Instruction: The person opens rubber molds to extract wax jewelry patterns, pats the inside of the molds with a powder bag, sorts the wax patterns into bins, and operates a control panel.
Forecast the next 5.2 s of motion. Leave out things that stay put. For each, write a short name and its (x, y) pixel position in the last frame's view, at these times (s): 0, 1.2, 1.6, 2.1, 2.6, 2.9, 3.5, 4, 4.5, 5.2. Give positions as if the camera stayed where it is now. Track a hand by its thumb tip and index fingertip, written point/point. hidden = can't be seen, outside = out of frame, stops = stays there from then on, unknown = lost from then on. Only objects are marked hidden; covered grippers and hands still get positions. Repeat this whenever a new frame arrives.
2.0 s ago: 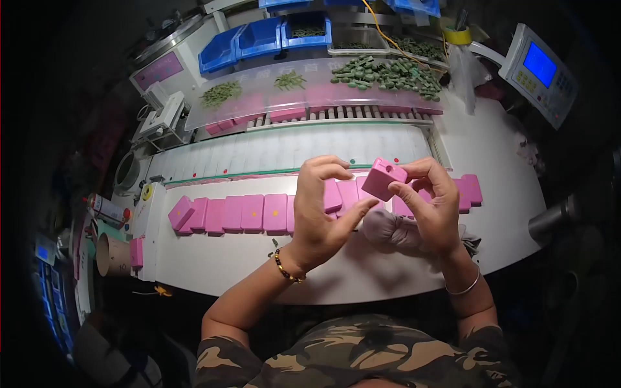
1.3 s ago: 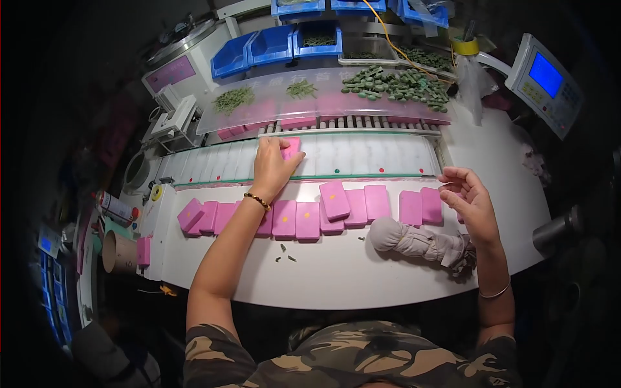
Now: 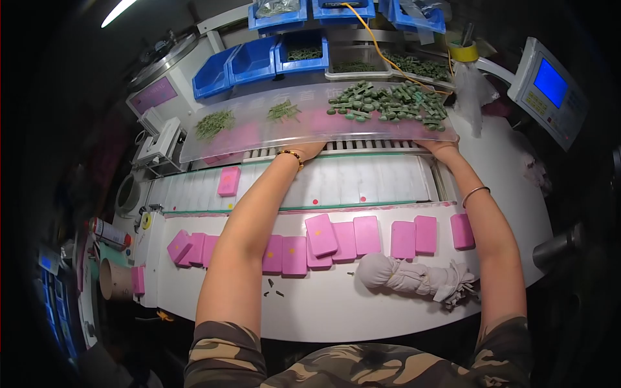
pink rubber mold: (463, 231) (463, 231) (463, 231) (463, 231) (463, 231) (463, 231) (435, 229) (435, 225) (372, 236) (348, 247)
pink rubber mold: (477, 229) (477, 229) (477, 229) (477, 229) (477, 229) (477, 229) (454, 228) (455, 224) stops
row of pink rubber molds: (354, 126) (322, 126) (322, 127) (324, 124) (327, 120) stops
left hand: (332, 129)/(313, 112) (243, 132)/(237, 127) (231, 132)/(220, 127) (237, 131)/(232, 129) (293, 192)/(281, 163) (334, 260)/(332, 218) (332, 271)/(338, 224) (344, 264)/(351, 218) (389, 273)/(379, 218) (356, 282)/(358, 231)
right hand: (413, 142)/(429, 117) (399, 136)/(410, 123) (396, 137)/(403, 128) (405, 137)/(413, 127) (427, 190)/(430, 159) (477, 225)/(483, 202) (443, 252)/(448, 207) (445, 250)/(448, 209) (381, 267)/(384, 236) (357, 259)/(355, 228)

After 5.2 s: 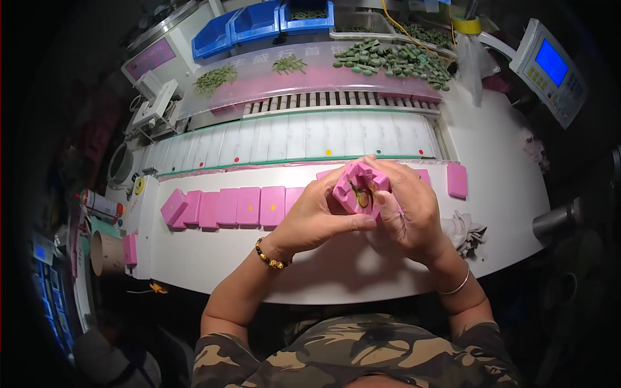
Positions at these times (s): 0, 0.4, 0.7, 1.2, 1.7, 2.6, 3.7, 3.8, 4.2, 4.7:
pink rubber mold: (361, 188) (341, 175) (320, 198) (336, 210) (338, 210) (336, 214) (345, 244) (347, 248) (348, 226) (325, 229)
green wax ring pattern: (363, 198) (332, 157) (314, 178) (334, 197) (330, 208) (324, 221) (380, 180) (372, 185) (356, 183) (335, 163)
left hand: (371, 226)/(370, 172) (320, 156)/(337, 141) (304, 150)/(317, 163) (324, 170)/(326, 176) (320, 168)/(326, 163) (317, 178)/(319, 175) (350, 176)/(374, 195) (363, 201)/(374, 206) (356, 200)/(358, 194) (332, 175)/(345, 181)
right hand: (373, 197)/(372, 161) (363, 214)/(368, 189) (331, 245)/(331, 226) (345, 210)/(340, 193) (343, 215)/(345, 203) (336, 225)/(338, 219) (389, 200)/(395, 195) (382, 208)/(379, 203) (370, 207)/(371, 202) (363, 204)/(365, 206)

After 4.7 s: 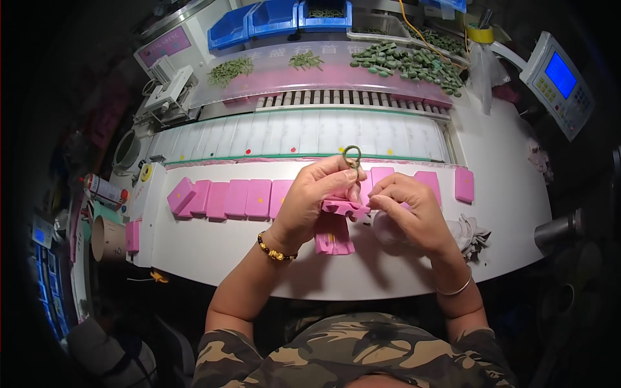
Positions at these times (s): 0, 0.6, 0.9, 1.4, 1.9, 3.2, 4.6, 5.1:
pink rubber mold: (338, 223) (357, 237) (351, 240) (355, 242) (360, 238) (363, 227) (391, 169) (382, 176)
green wax ring pattern: (352, 158) (381, 179) (382, 178) (385, 179) (388, 179) (387, 180) hidden hidden
left hand: (350, 170)/(361, 177) (377, 193)/(377, 206) (373, 191)/(381, 204) (375, 193)/(382, 204) (378, 195)/(382, 205) (378, 196)/(375, 196) (390, 126)/(402, 147) (375, 128)/(386, 147)
right hand: (376, 201)/(378, 203) (394, 182)/(381, 177) (392, 185)/(385, 178) (401, 172)/(386, 161) (398, 181)/(382, 163) (394, 180)/(389, 162) (383, 200)/(383, 180) (388, 226)/(374, 208)

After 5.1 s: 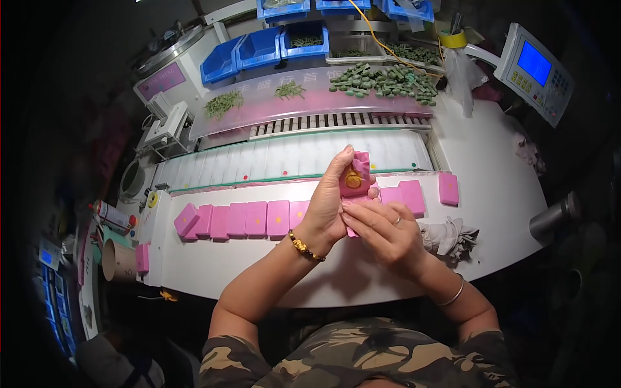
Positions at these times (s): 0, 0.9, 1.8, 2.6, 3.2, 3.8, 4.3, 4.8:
pink rubber mold: (357, 189) (362, 163) (353, 163) (323, 166) (387, 188) (375, 194) (285, 145) (279, 145)
gray cloth powder bag: (432, 239) (412, 198) (392, 210) (449, 209) (455, 225) stops
left hand: (347, 147)/(360, 163) (349, 154)/(361, 148) (327, 137)/(351, 142) (295, 147)/(328, 151) (380, 189)/(380, 173) (370, 218)/(365, 187) (293, 153)/(277, 143) (290, 167)/(276, 154)
right hand: (367, 232)/(351, 217) (411, 209)/(394, 179) (387, 221)/(363, 192) (446, 206)/(438, 178) (389, 199)/(394, 185) (406, 183)/(402, 160) (471, 169)/(471, 148) (514, 143)/(517, 130)

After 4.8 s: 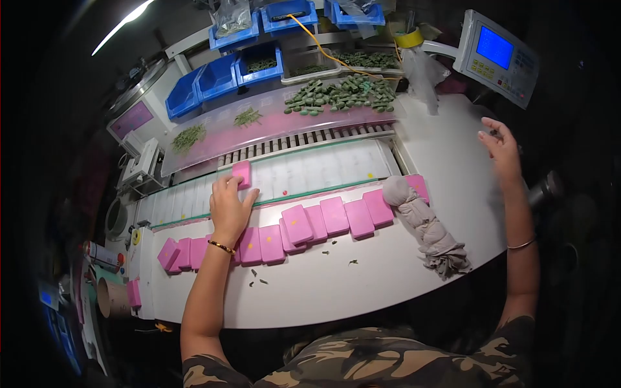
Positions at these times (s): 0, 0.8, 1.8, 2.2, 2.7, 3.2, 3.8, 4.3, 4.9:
pink rubber mold: (242, 175) (238, 188) (254, 229) (248, 227) (206, 189) (189, 189) stops
pink rubber mold: (417, 187) (417, 187) (417, 187) (417, 187) (417, 187) (417, 187) (417, 187) (396, 185) (333, 221)
gray cloth powder bag: (425, 225) (425, 225) (425, 225) (425, 225) (425, 225) (416, 221) (456, 214) (438, 211) (438, 211)
left hand: (255, 193)/(241, 183) (230, 201)/(221, 189) (248, 252)/(241, 235) (247, 252)/(241, 234) (218, 199)/(208, 191) (240, 189)/(222, 172) (319, 239)/(309, 199) (345, 228)/(335, 192) (341, 249)/(337, 191)
right hand: (479, 135)/(481, 121) (493, 106)/(500, 95) (509, 97)/(504, 90) (506, 96)/(503, 85) (432, 163)/(429, 141) (410, 224)/(409, 182) (447, 200)/(453, 165) (399, 206)/(391, 162) (333, 240)/(333, 206)

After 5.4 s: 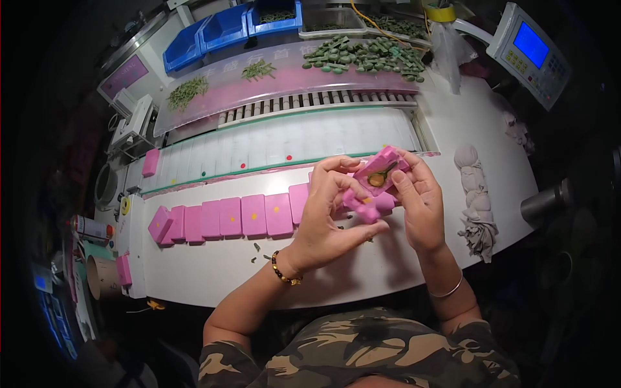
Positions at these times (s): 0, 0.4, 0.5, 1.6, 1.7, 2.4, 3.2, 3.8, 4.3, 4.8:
pink rubber mold: (374, 182) (332, 222) (330, 221) (328, 212) (326, 213) (338, 249) (352, 230) (345, 237) (279, 67) (338, 147)
green wax ring pattern: (379, 178) (335, 206) (330, 205) (321, 210) (318, 219) (366, 191) (369, 202) (362, 197) hidden hidden
left hand: (377, 221)/(359, 185) (334, 177)/(342, 187) (330, 176)/(337, 187) (300, 176)/(309, 175) (296, 175)/(305, 175) (360, 205)/(369, 213) (362, 217)/(359, 216) (357, 214)/(353, 213) (294, 37)/(296, 52) (335, 99)/(340, 116)
right hand: (400, 169)/(391, 148) (336, 240)/(337, 173) (332, 246)/(340, 168) (329, 214)/(332, 205) (330, 219)/(331, 210) (368, 221)/(375, 219) (373, 221)/(377, 213) (369, 199)/(361, 182) (426, 173)/(421, 159) (467, 195)/(478, 158)

